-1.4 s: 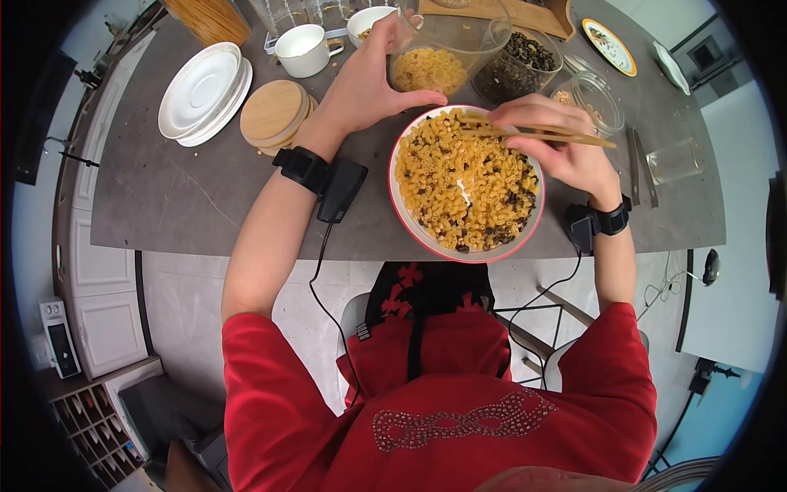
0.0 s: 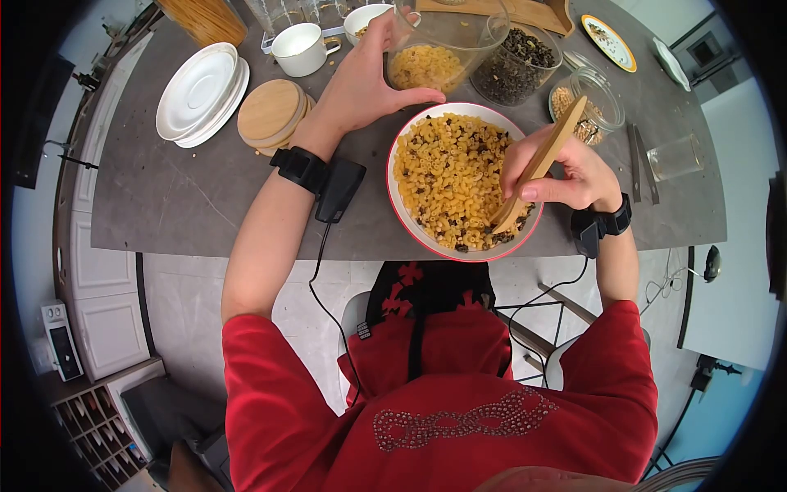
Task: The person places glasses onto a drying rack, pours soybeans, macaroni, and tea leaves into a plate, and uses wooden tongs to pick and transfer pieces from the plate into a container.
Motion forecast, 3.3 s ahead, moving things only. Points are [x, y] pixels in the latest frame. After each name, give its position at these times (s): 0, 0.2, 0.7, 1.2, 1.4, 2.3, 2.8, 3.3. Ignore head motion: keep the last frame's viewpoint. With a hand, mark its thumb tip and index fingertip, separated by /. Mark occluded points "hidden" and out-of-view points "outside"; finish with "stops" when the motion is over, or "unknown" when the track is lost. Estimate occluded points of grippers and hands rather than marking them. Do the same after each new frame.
wooden tongs: [540, 164] [542, 171] [541, 173] [534, 173] [534, 173] [535, 170] [618, 74] [557, 111]
right hand: [520, 195]/[514, 187] [518, 205]/[510, 199] [520, 208]/[508, 198] [512, 212]/[500, 202] [510, 211]/[498, 201] [512, 204]/[501, 193] [608, 68]/[591, 51] [535, 110]/[520, 99]

